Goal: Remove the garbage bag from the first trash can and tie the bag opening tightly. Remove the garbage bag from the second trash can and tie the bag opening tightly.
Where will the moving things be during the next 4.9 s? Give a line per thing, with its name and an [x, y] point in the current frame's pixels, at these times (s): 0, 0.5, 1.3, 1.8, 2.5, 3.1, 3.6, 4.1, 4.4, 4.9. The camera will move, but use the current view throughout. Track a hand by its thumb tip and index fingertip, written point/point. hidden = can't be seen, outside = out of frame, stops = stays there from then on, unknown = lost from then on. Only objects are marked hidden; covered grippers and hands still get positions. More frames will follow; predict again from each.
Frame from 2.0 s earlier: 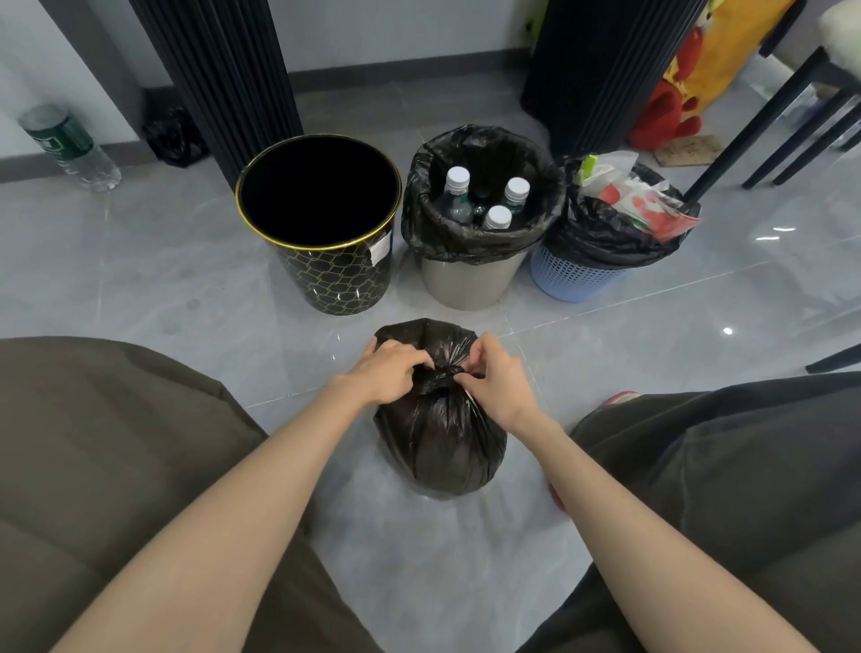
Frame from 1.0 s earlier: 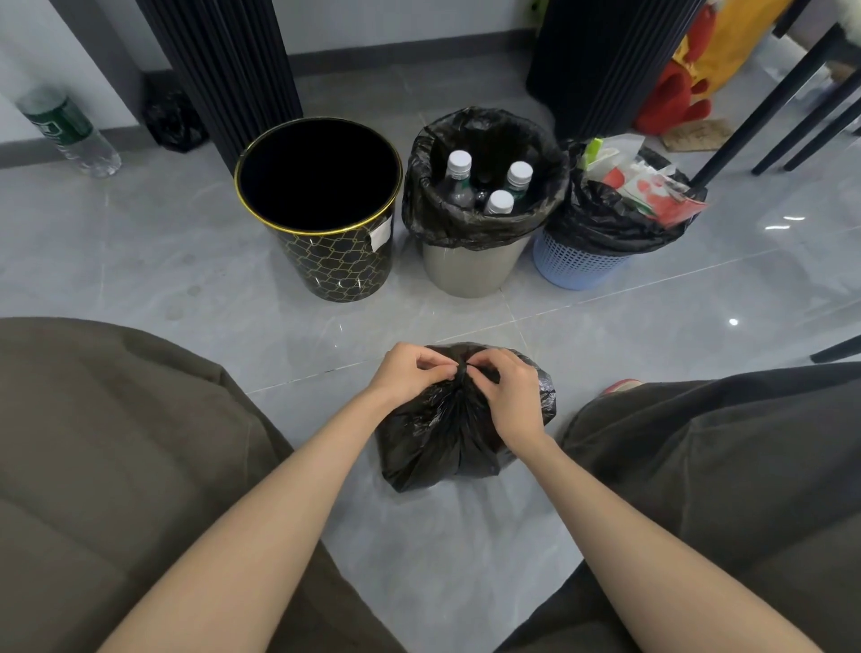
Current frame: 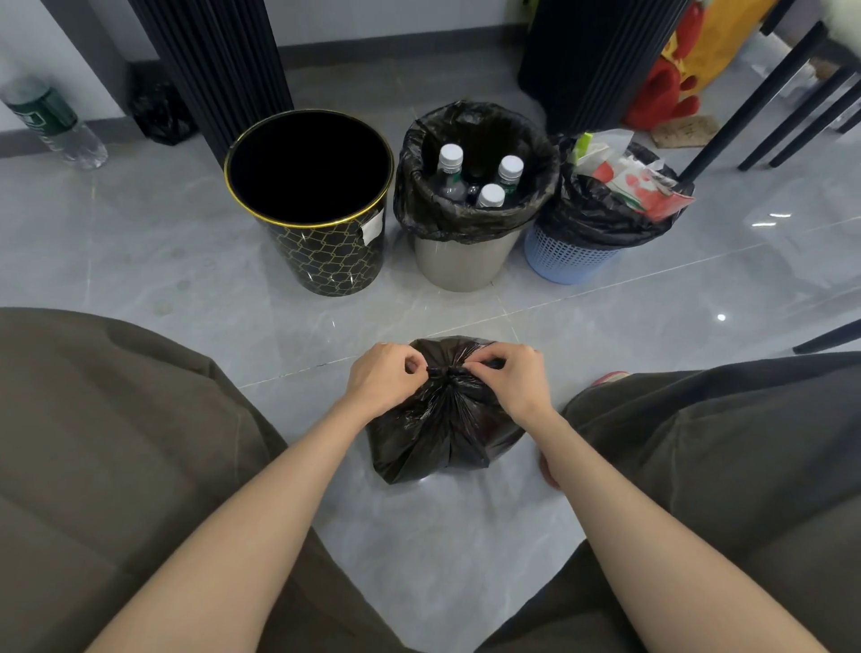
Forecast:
knotted black garbage bag: [447, 412] [448, 416] [449, 418] [449, 417] [384, 370] [343, 343] [320, 330] [299, 323] stops
left hand: [421, 365]/[426, 372] [445, 386]/[442, 380] [438, 379]/[438, 366] [406, 404]/[388, 429] [357, 354]/[337, 336] [342, 357]/[301, 299] [313, 325]/[247, 279] [348, 264]/[326, 212] [387, 225]/[386, 178] [408, 242]/[406, 204]
right hand: [466, 363]/[465, 362] [470, 362]/[473, 349] [472, 363]/[474, 351] [499, 370]/[506, 366] [390, 371]/[397, 320] [361, 359]/[364, 312] [355, 339]/[340, 295] [461, 260]/[445, 227] [480, 238]/[478, 199] [493, 242]/[480, 218]

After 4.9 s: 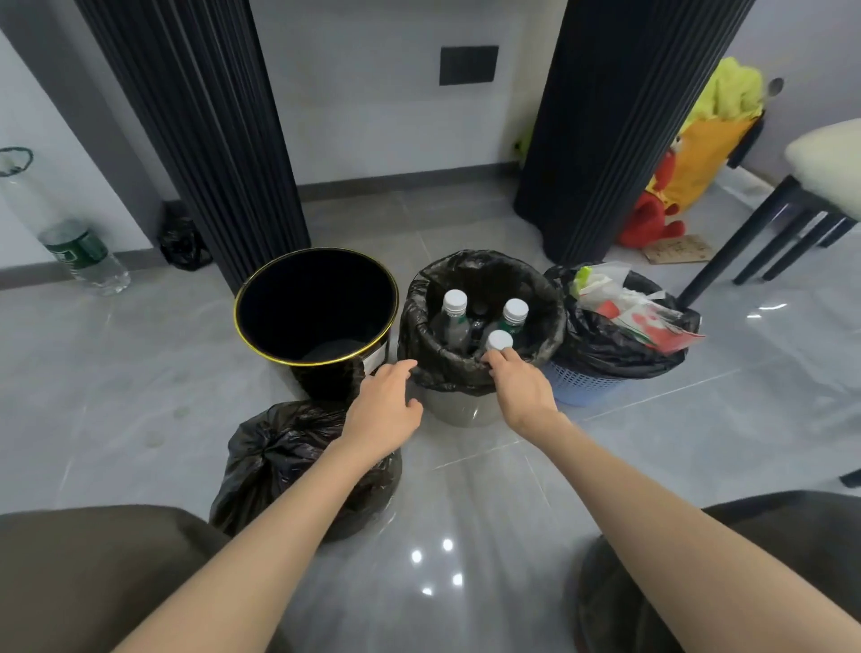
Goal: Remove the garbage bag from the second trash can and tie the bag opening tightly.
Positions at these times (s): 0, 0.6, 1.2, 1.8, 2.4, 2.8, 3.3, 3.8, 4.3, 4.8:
black garbage bag with plastic bottles: [482, 320] [501, 413] [498, 411] [502, 403] [500, 394] [493, 390] [500, 391] [502, 391] [514, 391] [515, 408]
beige plastic trash can: [467, 399] [494, 478] stops
left hand: [415, 393]/[413, 352] [409, 443]/[390, 419] [413, 422]/[422, 423] [416, 394]/[411, 402] [434, 345]/[410, 336] [436, 325]/[402, 343] [427, 323]/[433, 319] [465, 315]/[422, 302] [450, 296]/[455, 295] [461, 330]/[471, 327]
right hand: [503, 382]/[488, 357] [555, 472]/[535, 459] [590, 435]/[564, 437] [616, 414]/[611, 427] [591, 361]/[599, 347] [580, 358]/[607, 385] [608, 362]/[604, 372] [595, 348]/[623, 342] [610, 338]/[594, 342] [579, 383]/[574, 392]

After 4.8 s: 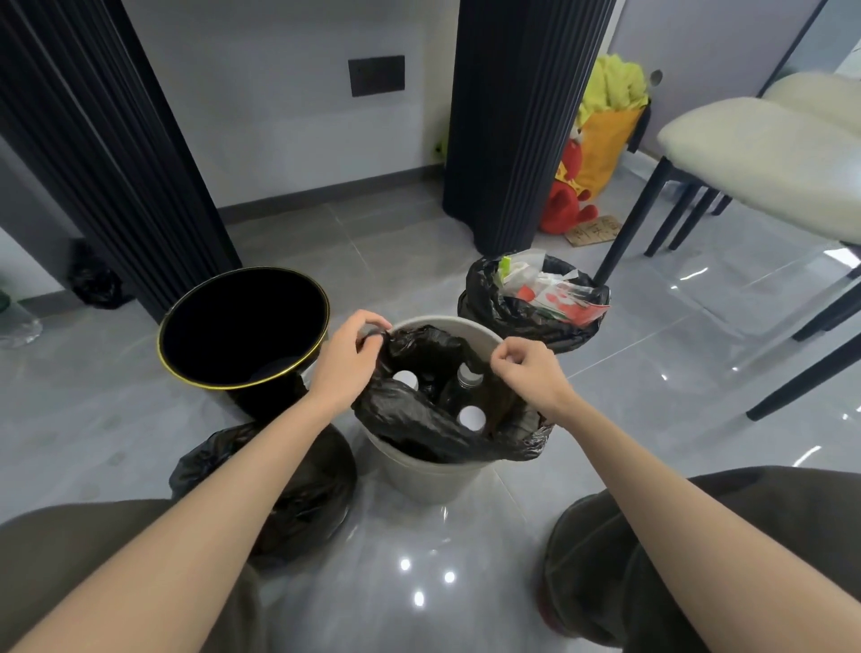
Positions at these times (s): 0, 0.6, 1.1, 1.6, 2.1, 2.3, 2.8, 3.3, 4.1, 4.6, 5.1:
black garbage bag with plastic bottles: [447, 396] [443, 405] [435, 408] [432, 406] [443, 383] [436, 389] [427, 396] [426, 383] [463, 303] [509, 265] [562, 340]
beige plastic trash can: [430, 464] [430, 464] [430, 464] [430, 464] [430, 464] [434, 457] [441, 443] [443, 442] [451, 424] [442, 407] [404, 345]
left hand: [381, 330]/[391, 326] [365, 374]/[372, 387] [410, 378]/[416, 368] [415, 367]/[413, 362] [399, 433]/[383, 433] [415, 452]/[386, 423] [412, 446]/[407, 451] [410, 439]/[399, 423] [411, 412]/[401, 398] [402, 404]/[400, 398] [389, 375]/[388, 372]
right hand: [497, 363]/[491, 372] [509, 394]/[516, 400] [444, 407]/[436, 407] [444, 424]/[460, 430] [504, 369]/[503, 366] [501, 375]/[497, 361] [436, 405]/[458, 356] [450, 351]/[437, 346] [511, 210]/[487, 193] [592, 157]/[571, 119] [614, 180]/[585, 176]

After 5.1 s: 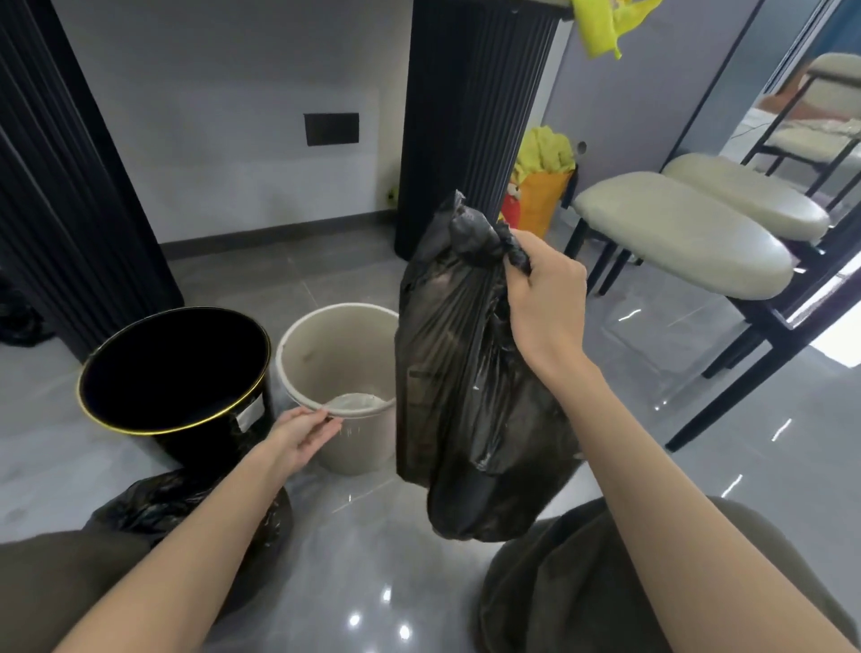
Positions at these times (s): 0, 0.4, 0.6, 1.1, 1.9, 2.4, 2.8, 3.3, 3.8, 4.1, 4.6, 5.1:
black garbage bag with plastic bottles: [478, 384] [452, 381] [434, 375] [380, 480] [349, 580] [343, 572] [327, 570] [312, 582] [318, 602] [319, 598] [345, 589] [332, 599]
beige plastic trash can: [344, 386] [350, 355] [344, 345] [347, 355] stops
left hand: [329, 416]/[328, 413] [338, 382]/[333, 381] [335, 374]/[327, 366] [292, 384]/[302, 384] [237, 488]/[235, 481] [193, 478]/[198, 465] [172, 474]/[177, 461] [201, 468]/[213, 476] [213, 467]/[228, 475] [240, 472]/[248, 485] [199, 457]/[223, 465] [234, 488]/[262, 521]
right hand: [515, 248]/[493, 243] [484, 311]/[475, 329] [468, 307]/[461, 327] [399, 407]/[389, 419] [356, 519]/[350, 486] [387, 482]/[374, 473] [437, 463]/[436, 451] [404, 477]/[402, 468] [252, 592]/[284, 458] [219, 583]/[271, 458] [292, 529]/[276, 542] [273, 548]/[272, 546]

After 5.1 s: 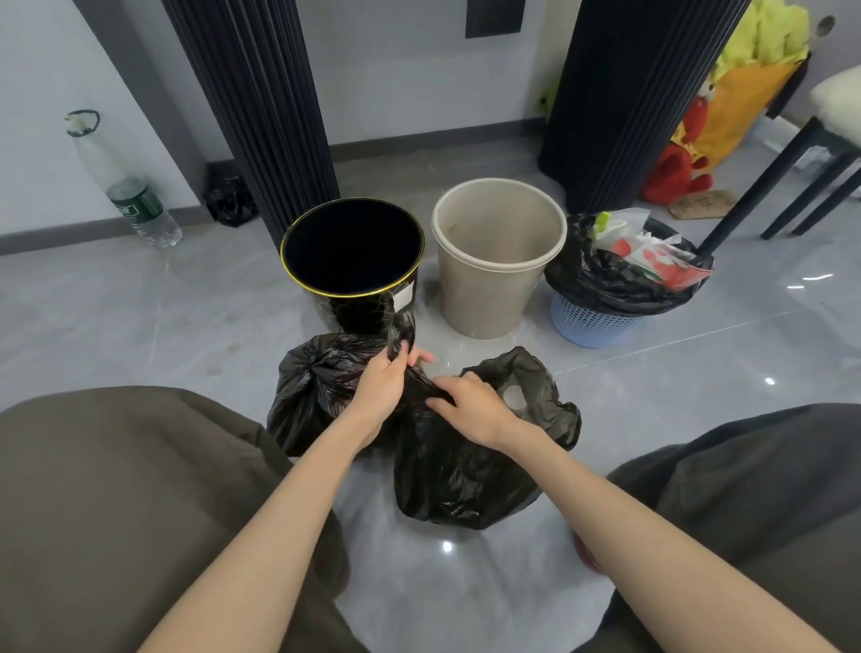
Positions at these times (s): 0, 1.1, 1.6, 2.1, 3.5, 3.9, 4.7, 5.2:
black garbage bag with plastic bottles: [474, 447] [471, 441] [477, 449] [481, 441] [483, 466] [481, 459] [473, 454] [473, 453]
left hand: [405, 341]/[425, 371] [431, 353]/[446, 381] [517, 408]/[487, 345] [508, 390]/[498, 397] [484, 377]/[487, 405] [451, 361]/[467, 381] [437, 348]/[461, 361] [429, 345]/[451, 360]
right hand: [428, 398]/[425, 398] [576, 346]/[568, 361] [537, 351]/[533, 348] [548, 347]/[537, 342] [517, 387]/[505, 386] [518, 374]/[498, 380] [472, 425]/[461, 389] [476, 398]/[464, 394]

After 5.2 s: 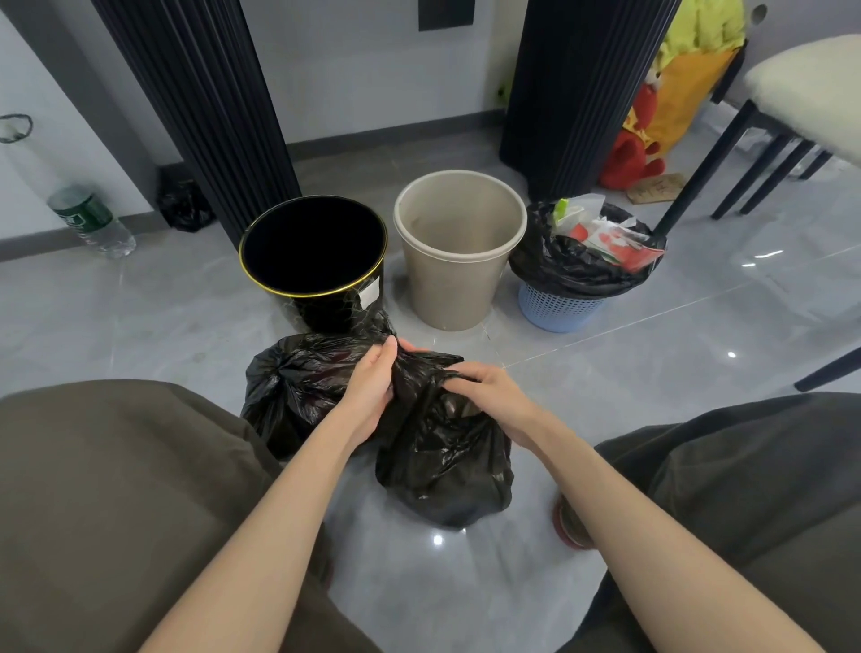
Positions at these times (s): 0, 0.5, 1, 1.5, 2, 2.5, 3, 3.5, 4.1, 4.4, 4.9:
black garbage bag with plastic bottles: [444, 442] [443, 443] [446, 442] [457, 449] [462, 451] [464, 447] [456, 445] [458, 451] [458, 449] [466, 448] [468, 450]
left hand: [394, 339]/[417, 352] [412, 348]/[432, 358] [377, 329]/[396, 349] [484, 408]/[479, 372] [491, 395]/[480, 402] [487, 392]/[480, 390] [422, 386]/[432, 381] [401, 368]/[414, 377] [422, 369]/[444, 372] [455, 367]/[463, 386] [458, 374]/[471, 383]
right hand: [444, 388]/[431, 385] [448, 375]/[437, 376] [525, 357]/[532, 369] [501, 337]/[498, 352] [516, 333]/[498, 336] [487, 375]/[473, 379] [520, 377]/[521, 372] [524, 387]/[525, 384] [485, 382]/[495, 374] [494, 375]/[488, 390] [452, 382]/[456, 377]

